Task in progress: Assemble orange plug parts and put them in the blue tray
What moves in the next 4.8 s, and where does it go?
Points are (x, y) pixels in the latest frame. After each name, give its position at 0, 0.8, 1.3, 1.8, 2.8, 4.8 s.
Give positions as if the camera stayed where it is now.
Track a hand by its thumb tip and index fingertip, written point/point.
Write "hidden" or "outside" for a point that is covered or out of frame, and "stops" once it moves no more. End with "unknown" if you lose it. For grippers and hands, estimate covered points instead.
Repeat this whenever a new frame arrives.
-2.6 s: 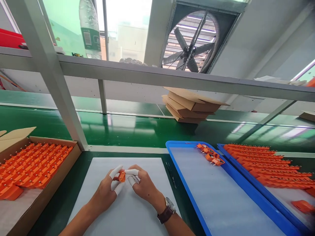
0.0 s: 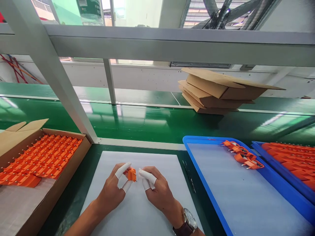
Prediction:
white wiping cloth: (142, 175) (139, 178) (139, 181) (138, 180) (136, 184) (150, 177)
left hand: (129, 177)/(131, 163) (133, 183)/(135, 166) (129, 186)/(132, 164) stops
right hand: (145, 179)/(139, 171) (145, 180)/(138, 173) (146, 186)/(136, 178) (149, 184)/(137, 177) (145, 186)/(139, 185) (231, 177)/(234, 169)

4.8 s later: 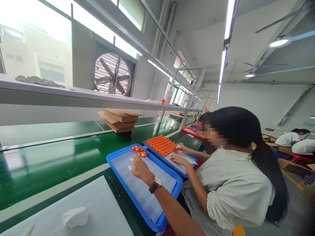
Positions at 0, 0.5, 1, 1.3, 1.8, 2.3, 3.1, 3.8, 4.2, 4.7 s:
white wiping cloth: (75, 218) (75, 218) (75, 218) (75, 218) (75, 218) (68, 222) (52, 231) outside (48, 234) outside
orange plug housing with wired cap: hidden hidden (126, 157) (83, 187) (72, 195) (77, 197) stops

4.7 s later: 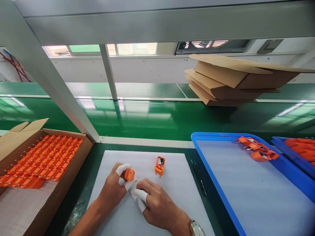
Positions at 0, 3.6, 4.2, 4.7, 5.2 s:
closed orange plug: (129, 175) (23, 186) (125, 176) (127, 179) (128, 184)
white wiping cloth: (134, 190) (133, 195) (132, 199) (137, 187) (140, 183)
left hand: (131, 177)/(131, 167) (13, 191)/(16, 179) (118, 178)/(124, 170) (128, 185)/(131, 172) (127, 190)/(130, 174)
right hand: (143, 199)/(136, 201) (146, 200)/(132, 200) (140, 202)/(137, 206) (144, 192)/(133, 188) (145, 185)/(136, 181)

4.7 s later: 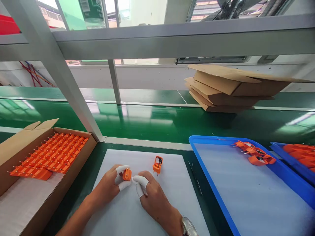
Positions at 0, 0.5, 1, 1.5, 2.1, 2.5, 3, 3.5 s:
closed orange plug: (127, 174) (128, 179) (126, 177) (128, 176) (127, 177) (124, 175) (112, 183) (41, 176)
left hand: (127, 180)/(130, 168) (127, 184)/(130, 169) (125, 180)/(128, 167) (128, 184)/(128, 167) (126, 182)/(127, 166) (126, 179)/(129, 167) (106, 183)/(113, 177) (32, 176)/(37, 173)
right hand: (142, 186)/(132, 180) (143, 179)/(135, 174) (140, 188)/(129, 184) (144, 186)/(131, 182) (146, 183)/(136, 181) (146, 191)/(135, 188) (136, 189)/(135, 190) (145, 190)/(138, 193)

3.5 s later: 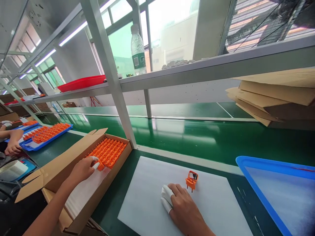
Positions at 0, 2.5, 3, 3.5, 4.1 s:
white wiping cloth: (165, 195) (226, 216) stops
orange plug housing with wired cap: hidden hidden outside (234, 184) (158, 173)

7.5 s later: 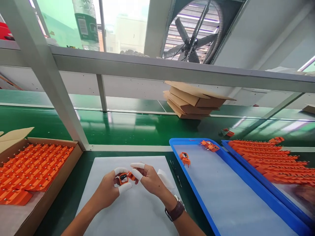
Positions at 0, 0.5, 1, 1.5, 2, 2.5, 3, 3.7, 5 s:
left hand: (130, 181)/(131, 171) (125, 179)/(131, 171) (124, 176)/(128, 168) (124, 172)/(126, 167) (126, 178)/(130, 166) (129, 179)/(130, 172) (128, 180)/(129, 176) stops
right hand: (132, 169)/(129, 166) (135, 174)/(134, 166) (134, 176)/(130, 168) (130, 179)/(126, 172) (134, 174)/(131, 169) (133, 179)/(128, 173) stops

